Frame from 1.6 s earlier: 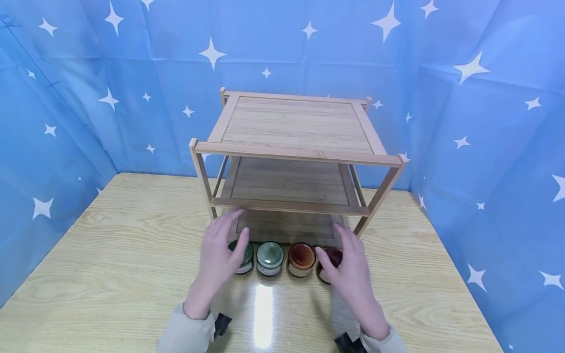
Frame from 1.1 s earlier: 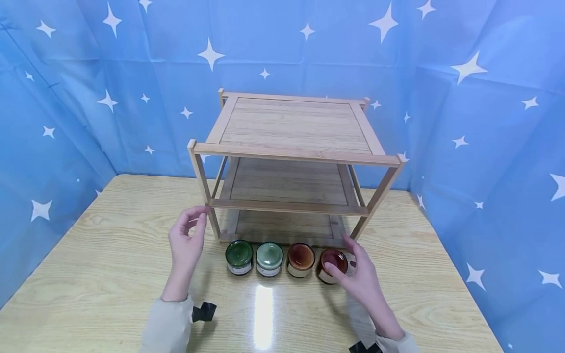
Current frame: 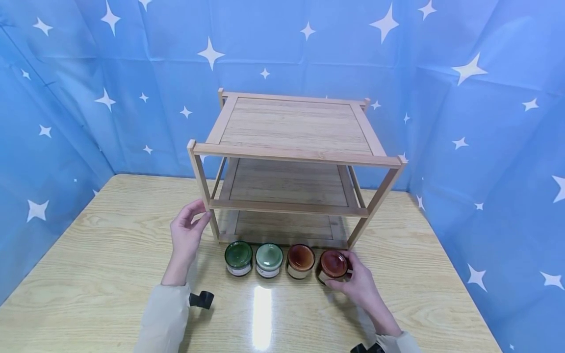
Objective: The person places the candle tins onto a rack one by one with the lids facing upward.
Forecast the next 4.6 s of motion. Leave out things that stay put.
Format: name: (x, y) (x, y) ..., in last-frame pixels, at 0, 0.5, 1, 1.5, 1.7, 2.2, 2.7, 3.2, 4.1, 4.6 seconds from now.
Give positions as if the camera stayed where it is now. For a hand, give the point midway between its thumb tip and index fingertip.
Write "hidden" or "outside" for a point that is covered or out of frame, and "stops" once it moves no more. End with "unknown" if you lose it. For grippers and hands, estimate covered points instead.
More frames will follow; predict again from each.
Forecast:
dark red-brown candle jar with black lid: (333, 267) (335, 267) (342, 266) (350, 254) (352, 248) (351, 228) (349, 208) (336, 177) (293, 118) (286, 104)
right hand: (338, 269) (339, 270) (347, 268) (355, 256) (357, 249) (357, 230) (356, 209) (342, 177) (299, 115) (294, 102)

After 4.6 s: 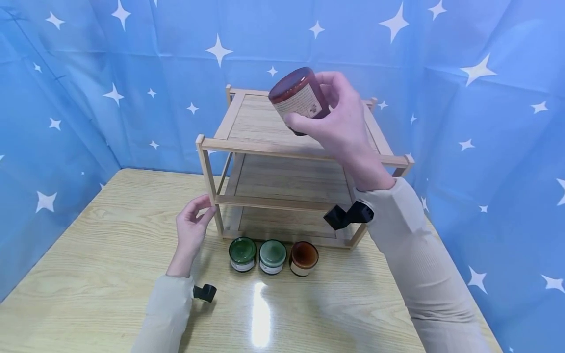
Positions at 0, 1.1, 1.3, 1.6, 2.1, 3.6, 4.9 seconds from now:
dark red-brown candle jar with black lid: (299, 100) (280, 83) (277, 83) (273, 86) (265, 89) (253, 113) (248, 116)
right hand: (304, 99) (288, 86) (285, 86) (281, 85) (273, 86) (256, 103) (257, 101)

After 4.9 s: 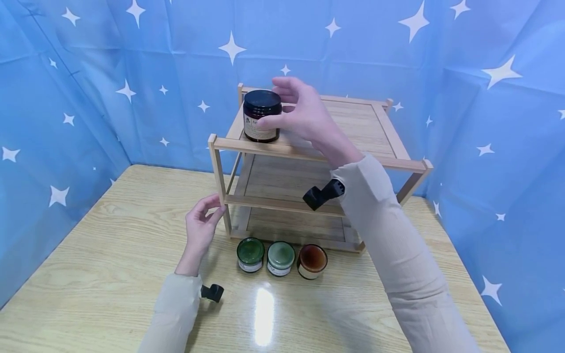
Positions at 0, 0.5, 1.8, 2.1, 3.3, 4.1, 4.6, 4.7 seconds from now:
right hand: (272, 101) (295, 102) (340, 172) (343, 188) (327, 247) (323, 261) stops

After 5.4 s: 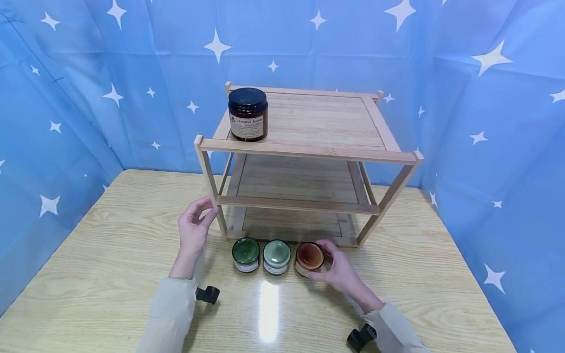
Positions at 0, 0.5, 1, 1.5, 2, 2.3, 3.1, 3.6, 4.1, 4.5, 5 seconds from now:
amber candle jar with black lid: (309, 260) (314, 256) (326, 244) (336, 233) (343, 220) (342, 211) (339, 173) (333, 144) (322, 117) (315, 103) (311, 98)
right hand: (316, 262) (321, 257) (334, 244) (344, 235) (352, 220) (352, 212) (346, 176) (338, 142) (327, 110) (317, 96) (319, 95)

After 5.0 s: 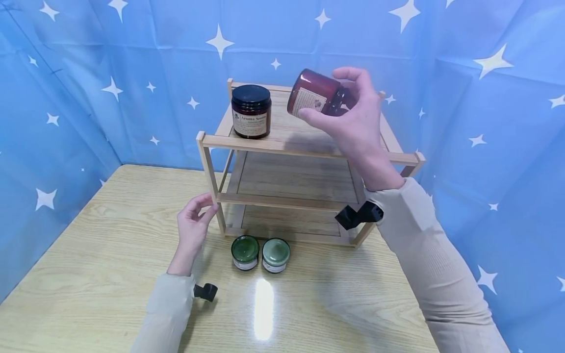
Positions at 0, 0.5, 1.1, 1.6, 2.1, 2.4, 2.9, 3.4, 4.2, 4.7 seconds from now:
amber candle jar with black lid: (317, 97) (313, 101) (309, 109) (300, 115) (296, 115) stops
right hand: (324, 94) (320, 93) (309, 96) (303, 103) (296, 104) (295, 104) (298, 103) (320, 106) (344, 156) (325, 209)

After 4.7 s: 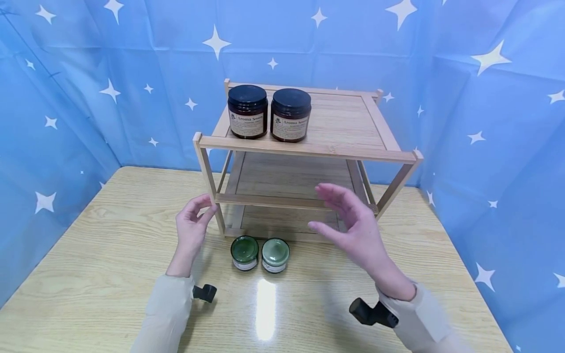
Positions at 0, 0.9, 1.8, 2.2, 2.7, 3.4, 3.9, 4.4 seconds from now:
light green candle jar: (275, 255) (275, 255) (276, 254) (275, 254) (276, 255) (293, 248) (312, 239) (334, 228)
right hand: (323, 208) (297, 247) (285, 258) (283, 258) (285, 258) (301, 251) (320, 241) (342, 230)

